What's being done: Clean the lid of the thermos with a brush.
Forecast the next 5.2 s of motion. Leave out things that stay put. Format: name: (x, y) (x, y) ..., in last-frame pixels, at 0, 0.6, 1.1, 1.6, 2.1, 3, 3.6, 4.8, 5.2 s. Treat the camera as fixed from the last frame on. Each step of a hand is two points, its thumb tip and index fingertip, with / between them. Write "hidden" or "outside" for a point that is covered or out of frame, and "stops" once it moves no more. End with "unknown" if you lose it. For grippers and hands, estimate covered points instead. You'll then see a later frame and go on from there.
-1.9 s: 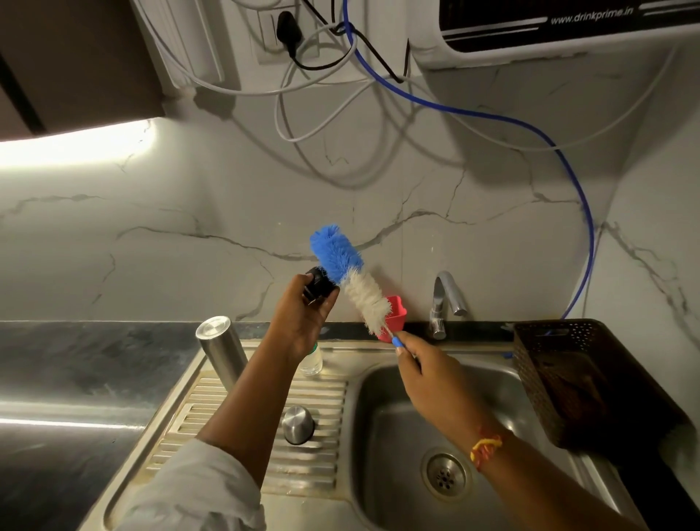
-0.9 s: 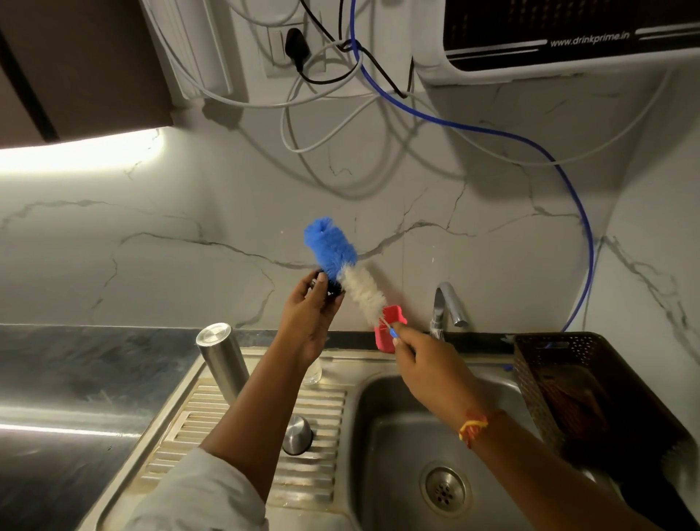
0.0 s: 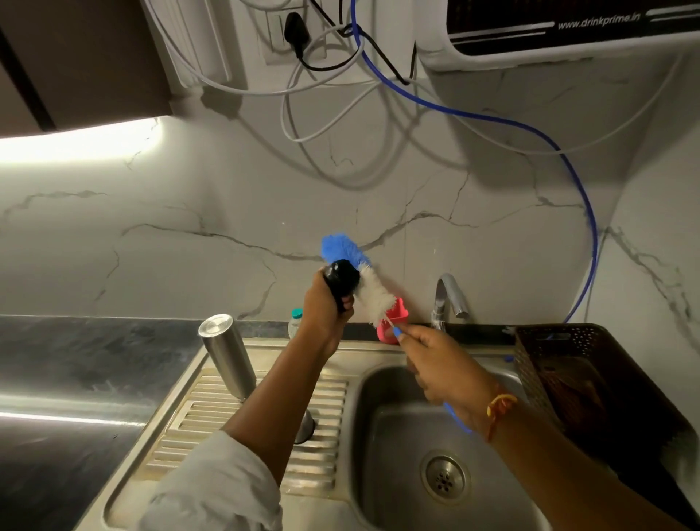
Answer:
blue and white bottle brush: (372, 293) (367, 274) (353, 285) (352, 271) (346, 279) (357, 271) (347, 265) (345, 291) (358, 286)
black thermos lid: (341, 277) (323, 271) (311, 268) (304, 265) (314, 276) (302, 263) (319, 272) (301, 273) (309, 281)
left hand: (328, 276)/(345, 275) (312, 268)/(331, 266) (308, 266)/(323, 265) (292, 264)/(314, 264) (308, 268)/(325, 271) (297, 266)/(316, 262) (302, 267)/(320, 269) (304, 273)/(320, 272) (302, 282)/(318, 279)
right hand: (399, 332)/(384, 329) (402, 328)/(395, 313) (389, 333)/(380, 325) (397, 327)/(388, 305) (387, 333)/(377, 312) (401, 330)/(388, 308) (390, 325)/(381, 314) (386, 341)/(377, 321) (396, 336)/(388, 318)

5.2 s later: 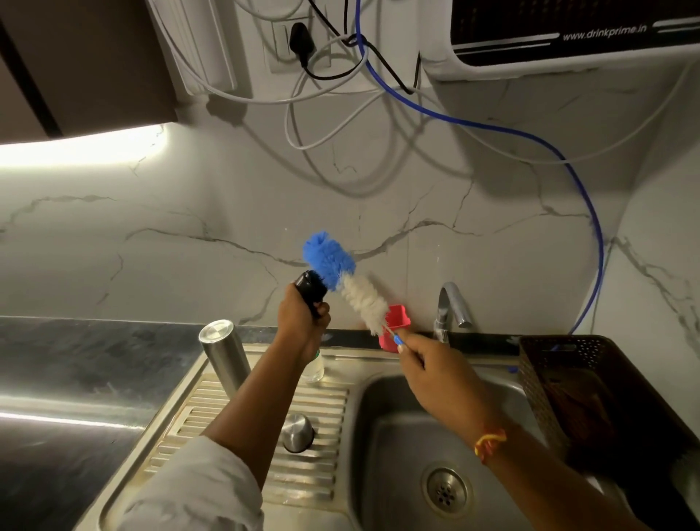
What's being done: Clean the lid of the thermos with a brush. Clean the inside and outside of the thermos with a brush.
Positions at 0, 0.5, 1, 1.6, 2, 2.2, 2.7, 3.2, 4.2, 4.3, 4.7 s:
blue and white bottle brush: (360, 293) (354, 302) (355, 295) (351, 324) (337, 349) (316, 374) (302, 416) (298, 422) (278, 391) (279, 391) (286, 375)
black thermos lid: (311, 287) (319, 293) (319, 292) (283, 312) (269, 352) (258, 381) (255, 430) (262, 439) stops
stainless steel thermos: (225, 355) (225, 355) (225, 355) (225, 355) (225, 355) (225, 355) (225, 355) (225, 355) (224, 354) (223, 354) (198, 330)
left hand: (303, 288)/(319, 285) (311, 292)/(327, 291) (304, 289)/(322, 288) (271, 315)/(285, 315) (267, 370)/(261, 355) (259, 404)/(251, 373) (264, 450)/(252, 418) (273, 460)/(255, 426) (251, 366)/(223, 355) (247, 365)/(224, 356) (222, 331)/(199, 328)
right hand: (397, 346)/(389, 327) (391, 354)/(380, 346) (390, 353)/(379, 344) (387, 375)/(381, 357) (373, 401)/(369, 382) (357, 425)/(353, 407) (337, 458)/(335, 443) (327, 469)/(330, 453) (301, 439)/(301, 422) (304, 439)/(303, 422) (310, 427)/(311, 406)

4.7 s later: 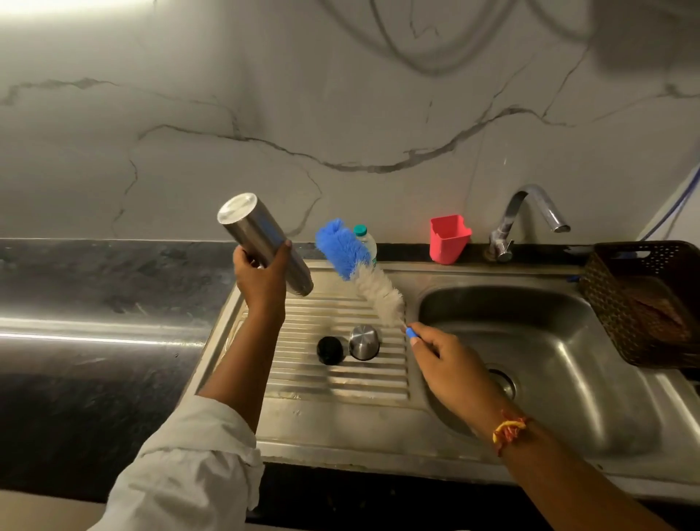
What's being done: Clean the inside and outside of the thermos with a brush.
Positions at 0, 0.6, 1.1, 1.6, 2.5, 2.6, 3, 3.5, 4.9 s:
blue and white bottle brush: (375, 286) (495, 230) (543, 216) (509, 201) (491, 217) (493, 210) (469, 220) (450, 224) (465, 210)
stainless steel thermos: (264, 241) (347, 187) (371, 185) (346, 191) (314, 220) (316, 216) (336, 205) (359, 193) (392, 186)
left hand: (288, 243)/(259, 240) (329, 165)/(337, 187) (364, 161)/(364, 184) (345, 164)/(342, 190) (329, 192)/(311, 230) (333, 192)/(313, 228) (352, 184)/(321, 210) (372, 172)/(358, 194) (403, 145)/(393, 183)
right hand: (413, 337)/(404, 316) (548, 298)/(530, 272) (628, 273)/(604, 240) (604, 221)/(568, 196) (601, 222)/(561, 198) (592, 218)/(554, 187) (550, 232)/(525, 218) (488, 233)/(484, 258) (487, 234)/(481, 221)

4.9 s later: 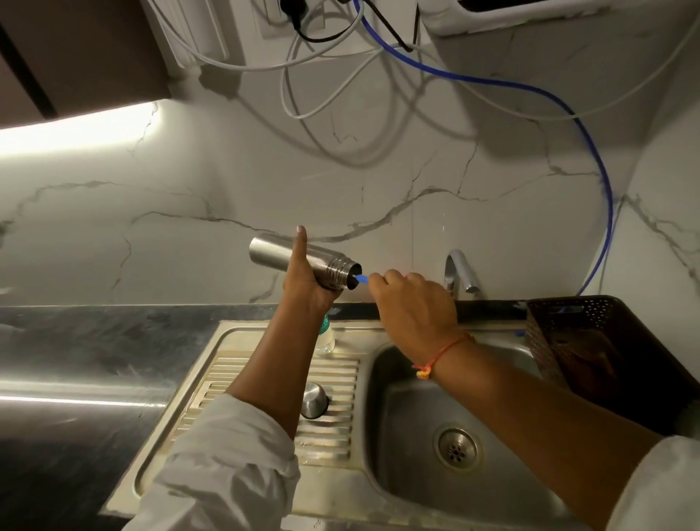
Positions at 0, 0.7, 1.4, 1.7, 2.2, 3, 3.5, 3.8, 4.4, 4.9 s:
blue and white bottle brush: (361, 279) (356, 287) (331, 281) (330, 284) (348, 290) (371, 275) (331, 283) (334, 284) (336, 281) (363, 274)
stainless steel thermos: (305, 261) (305, 256) (280, 249) (289, 248) (302, 247) (325, 255) (277, 249) (282, 245) (288, 239) (316, 244)
left hand: (313, 228)/(319, 256) (315, 234)/(325, 254) (298, 232)/(308, 247) unknown
right hand: (380, 299)/(377, 287) (370, 302)/(368, 301) (369, 296)/(375, 311) (366, 299)/(372, 314) (359, 295)/(367, 316) (390, 288)/(388, 277) (379, 307)/(377, 312) (376, 311)/(376, 320) (376, 306)/(379, 318) (380, 287)/(374, 281)

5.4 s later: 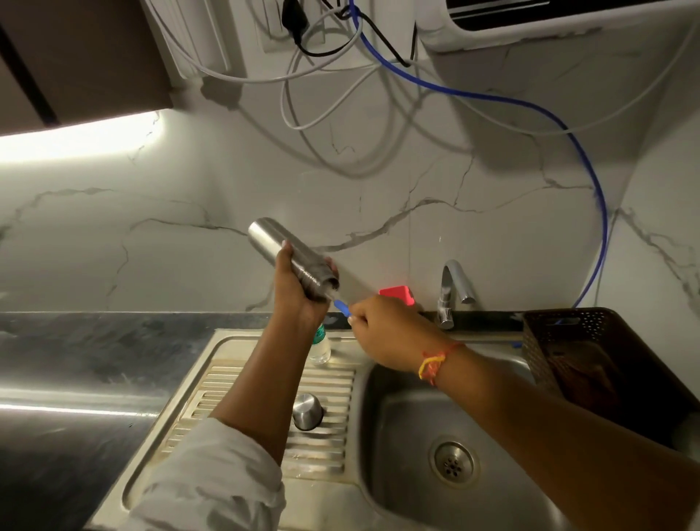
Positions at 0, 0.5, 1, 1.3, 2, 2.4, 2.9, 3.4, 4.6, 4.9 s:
blue and white bottle brush: (338, 303) (314, 290) (353, 281) (333, 291) (338, 298) (346, 290) (365, 285) (336, 287) (376, 274) (362, 284)
stainless steel thermos: (292, 256) (274, 246) (308, 242) (283, 253) (282, 240) (300, 244) (301, 258) (283, 255) (324, 238) (305, 262)
left hand: (299, 240)/(314, 254) (276, 231)/(300, 241) (295, 236)/(316, 253) (290, 226)/(304, 248) (286, 228)/(305, 237) (304, 231)/(319, 247) (302, 230)/(314, 258) (296, 234)/(308, 249) (317, 232)/(327, 252) (308, 228)/(325, 255)
right hand: (353, 316)/(356, 337) (343, 316)/(340, 337) (372, 297)/(365, 280) (360, 314)/(357, 318) (353, 310)/(340, 318) (357, 301)/(354, 316) (382, 296)/(376, 273) (365, 296)/(358, 320) (381, 288)/(384, 283) (373, 294)/(371, 283)

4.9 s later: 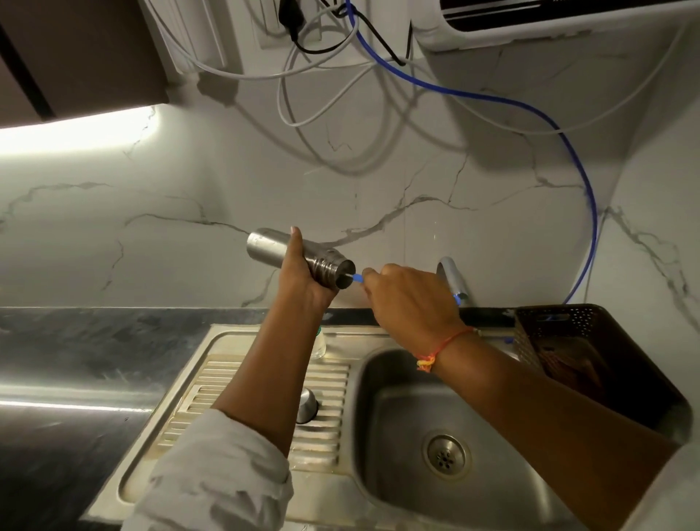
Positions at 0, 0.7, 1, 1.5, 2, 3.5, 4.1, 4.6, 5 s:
blue and white bottle brush: (357, 278) (321, 273) (327, 276) (357, 275) (345, 278) (365, 269) (327, 262) (355, 282) (326, 274)
stainless steel thermos: (301, 257) (267, 234) (273, 237) (307, 235) (287, 239) (302, 235) (267, 221) (294, 227) (248, 237)
left hand: (304, 223)/(320, 250) (276, 217)/(294, 229) (279, 219)/(298, 229) (308, 227)/(316, 243) (298, 215)/(305, 237) (309, 205)/(320, 231) (276, 205)/(298, 216) (301, 214)/(319, 226) (261, 217)/(266, 237)
right hand: (367, 288)/(366, 278) (352, 288)/(353, 311) (354, 290)/(351, 316) (362, 274)/(361, 292) (359, 287)/(363, 300) (370, 284)/(371, 273) (352, 283)/(352, 304) (359, 280)/(354, 303) (381, 306)/(386, 312)

